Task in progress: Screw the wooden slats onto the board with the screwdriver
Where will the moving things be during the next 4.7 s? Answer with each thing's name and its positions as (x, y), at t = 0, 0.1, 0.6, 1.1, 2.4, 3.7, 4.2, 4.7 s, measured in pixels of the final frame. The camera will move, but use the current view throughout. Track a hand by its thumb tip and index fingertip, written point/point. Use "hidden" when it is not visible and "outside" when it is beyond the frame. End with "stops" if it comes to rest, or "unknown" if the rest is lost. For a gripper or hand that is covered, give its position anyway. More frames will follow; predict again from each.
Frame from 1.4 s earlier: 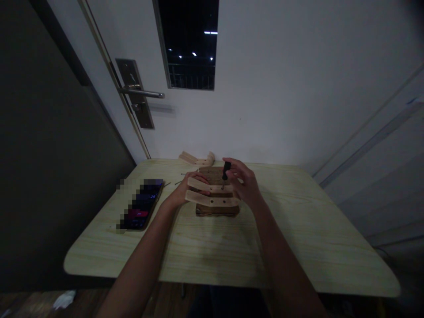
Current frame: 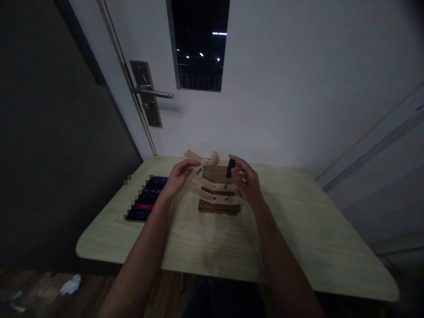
short black-handled screwdriver: (230, 169) (229, 168) (228, 165) (228, 168) (229, 161) (226, 160) (231, 161) (230, 162)
left hand: (196, 168)/(198, 166) (199, 164)/(202, 163) (234, 169)/(229, 166) (231, 169)/(240, 161) (231, 162)/(240, 156) (228, 159)/(239, 154) (238, 162)/(242, 160) (239, 162)/(243, 158)
right hand: (230, 169)/(229, 157) (230, 169)/(234, 154) (230, 172)/(233, 167) (234, 169)/(229, 173) stops

